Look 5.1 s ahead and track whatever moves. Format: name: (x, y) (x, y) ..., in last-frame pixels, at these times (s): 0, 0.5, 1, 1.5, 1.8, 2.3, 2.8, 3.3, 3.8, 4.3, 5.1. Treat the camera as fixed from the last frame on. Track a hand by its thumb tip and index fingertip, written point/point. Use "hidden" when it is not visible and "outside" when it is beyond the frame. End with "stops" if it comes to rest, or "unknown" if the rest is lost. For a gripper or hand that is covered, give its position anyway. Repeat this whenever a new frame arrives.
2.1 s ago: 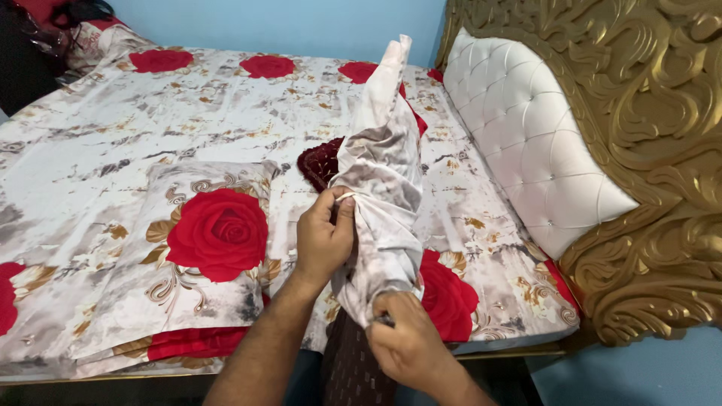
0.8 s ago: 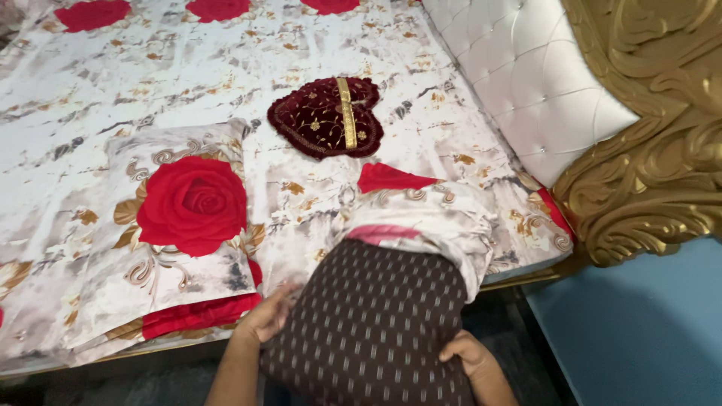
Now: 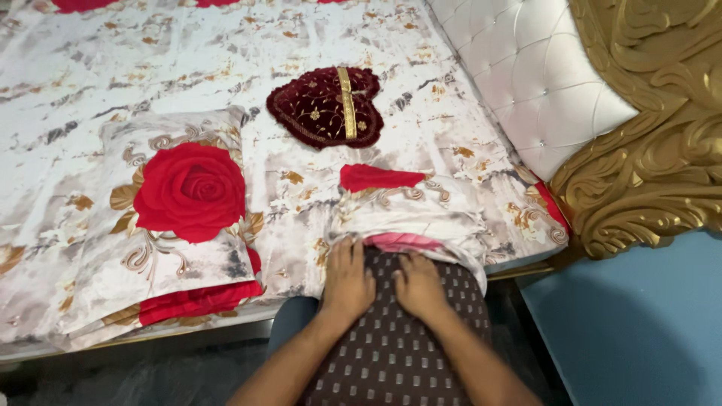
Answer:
white pillowcase with red rose print: (406, 210) (400, 218) (415, 222) (490, 207) (543, 205) (476, 192) (421, 213) (309, 225) (306, 233) (277, 229) (306, 246)
dark brown patterned pillow: (395, 333) (387, 348) (392, 350) (414, 330) (436, 329) (421, 365) (396, 399) (318, 342) (354, 347) (306, 360) (339, 367)
left hand: (368, 274)/(356, 238) (399, 278)/(391, 276) (374, 258)/(373, 241) (426, 245)/(437, 229) (480, 253)/(490, 233) (454, 286)/(465, 266) (393, 370)/(412, 344) (242, 299)/(239, 291) (349, 332)/(355, 307) (308, 206)/(308, 189) (322, 275)/(320, 262)
right hand: (395, 271)/(402, 254) (385, 280)/(387, 271) (424, 253)/(425, 248) (478, 263)/(476, 256) (508, 256)/(505, 250) (488, 270)/(486, 264) (363, 256)/(365, 249) (325, 275)/(328, 267) (385, 267)/(382, 256) (313, 310)/(302, 282) (406, 309)/(400, 297)

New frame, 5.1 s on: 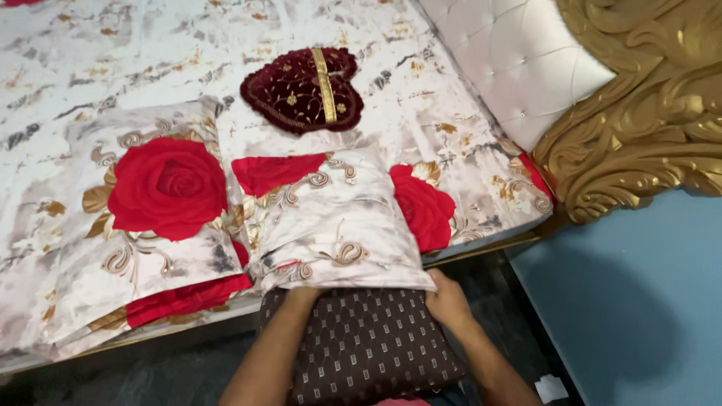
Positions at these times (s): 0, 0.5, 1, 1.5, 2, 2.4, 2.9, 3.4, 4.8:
white pillowcase with red rose print: (333, 223) (342, 221) (329, 229) (335, 253) (338, 251) (336, 252) (342, 248) (333, 163) (339, 170)
dark brown patterned pillow: (367, 336) (358, 338) (361, 338) (359, 368) (360, 367) (363, 368) (362, 359) (345, 348) (348, 332)
left hand: (350, 250)/(347, 238) (293, 277)/(284, 259) (284, 292)/(292, 287) (280, 328)/(280, 324) (258, 299)/(275, 308) (249, 265)/(258, 269) (261, 257)/(268, 268) (160, 163)/(204, 141) (228, 210)/(229, 214)
right hand: (429, 284)/(423, 273) (424, 286)/(420, 264) (423, 268)/(413, 262) (419, 325)/(419, 324) (454, 320)/(428, 299) (416, 227)/(408, 235) (418, 236)/(407, 245) (480, 150)/(456, 140) (473, 157)/(454, 152)

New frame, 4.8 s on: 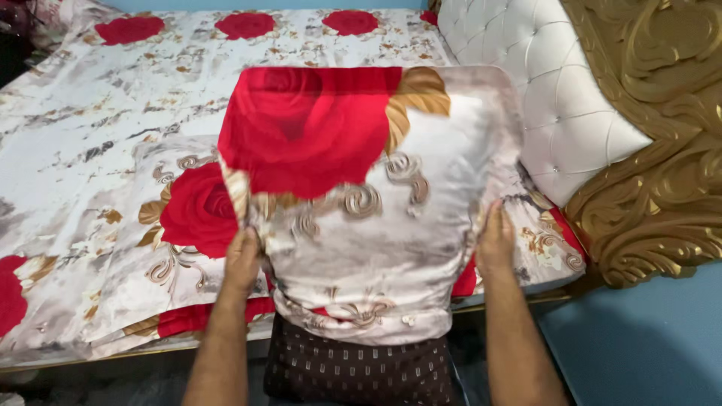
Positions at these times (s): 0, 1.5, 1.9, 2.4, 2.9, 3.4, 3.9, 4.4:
white pillowcase with red rose print: (367, 203) (345, 238) (348, 253) (365, 263) (370, 267) (359, 269) (365, 256) (372, 278)
dark brown patterned pillow: (361, 367) (386, 351) (393, 372) (397, 390) outside (385, 386) (386, 382) outside
left hand: (258, 231)/(259, 235) (326, 314)/(317, 299) (347, 335)/(343, 339) (361, 355)/(355, 344) (347, 372)/(343, 364) (343, 343)/(339, 338) (348, 357)/(340, 351) (334, 379)/(329, 370)
right hand: (499, 203)/(481, 195) (469, 300)/(474, 291) (411, 297)/(401, 282) (425, 332)/(431, 320) (433, 374)/(435, 363) (436, 306)/(434, 298) (429, 325)/(420, 301) (453, 363)/(448, 347)

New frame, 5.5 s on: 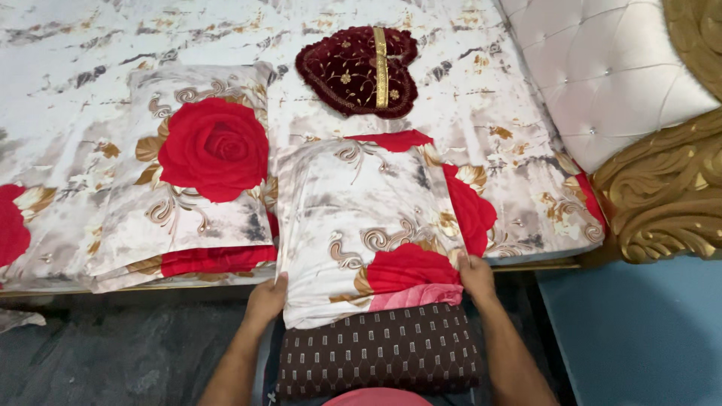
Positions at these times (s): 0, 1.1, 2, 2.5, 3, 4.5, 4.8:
white pillowcase with red rose print: (370, 228) (362, 179) (365, 198) (365, 194) (363, 197) (384, 211) (349, 218)
dark brown patterned pillow: (378, 347) (372, 292) (371, 310) (370, 308) (365, 305) (409, 311) (312, 328)
left hand: (283, 276)/(282, 290) (277, 274)/(279, 245) (291, 302)/(295, 276) (292, 308)/(291, 290) (287, 296)/(284, 296) (344, 331)/(320, 314) (236, 302)/(232, 305)
right hand: (461, 252)/(460, 259) (453, 247)/(458, 230) (450, 283)/(446, 259) (440, 302)/(429, 275) (447, 288)/(450, 295) (521, 275)/(497, 281) (367, 363)/(383, 328)

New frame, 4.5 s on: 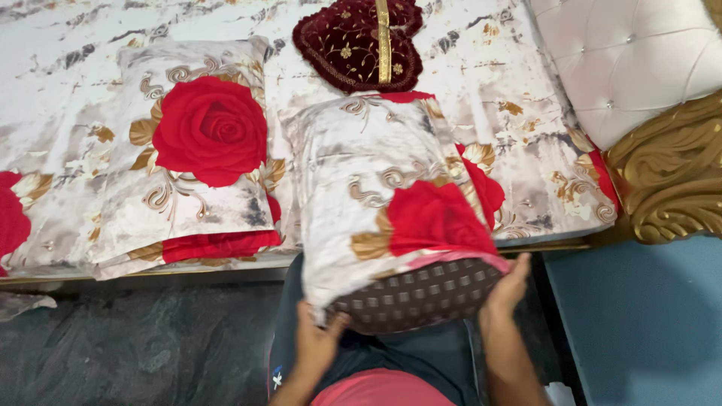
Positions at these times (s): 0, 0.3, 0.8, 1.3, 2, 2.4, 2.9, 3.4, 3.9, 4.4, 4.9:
white pillowcase with red rose print: (386, 194) (349, 202) (391, 200) (384, 212) (371, 217) (366, 167) (362, 162) (365, 155) (361, 161) (368, 172) (358, 222)
dark brown patterned pillow: (412, 295) (315, 313) (422, 284) (390, 307) (383, 336) (371, 287) (370, 261) (371, 249) (369, 277) (373, 287) (408, 333)
left hand: (346, 315)/(322, 299) (238, 287)/(234, 290) (332, 321)/(331, 304) (259, 318)/(263, 296) (312, 224)/(299, 208) (309, 178)/(283, 167) (369, 199)/(355, 171) (324, 235)/(330, 219) (345, 283)/(334, 273) (337, 283)/(342, 265) (341, 297)/(345, 294)
right hand: (527, 259)/(501, 264) (369, 347)/(385, 312) (521, 266)/(532, 276) (532, 300)/(536, 289) (432, 218)/(433, 204) (441, 176)/(444, 161) (378, 197)/(392, 171) (417, 234)/(408, 217) (388, 279)/(403, 261) (412, 274)/(417, 269) (414, 313)/(419, 297)

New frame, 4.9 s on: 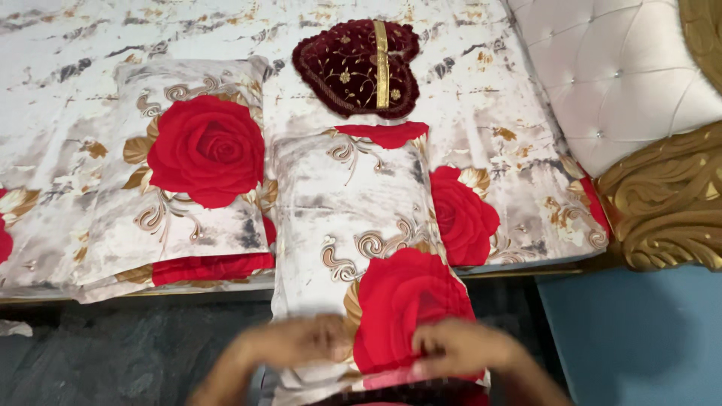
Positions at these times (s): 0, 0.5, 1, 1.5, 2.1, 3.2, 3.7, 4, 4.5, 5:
white pillowcase with red rose print: (363, 257) (363, 257) (363, 257) (363, 257) (359, 230) (363, 217) (360, 241) (362, 249) (357, 252) (360, 261)
left hand: (342, 355)/(344, 348) (351, 165)/(344, 144) (352, 174)/(347, 156) (315, 145)/(282, 149) (283, 123)/(286, 127) (267, 112)/(271, 110) (274, 123)/(274, 127) (266, 152)/(270, 154) (273, 151)/(275, 164) (274, 189)/(273, 204)
right hand: (418, 373)/(423, 353) (351, 176)/(356, 154) (359, 176)/(362, 159) (382, 150)/(405, 146) (421, 124)/(421, 131) (437, 111)/(434, 112) (423, 124)/(418, 135) (433, 146)/(425, 148) (433, 143)/(426, 159) (440, 176)/(440, 199)

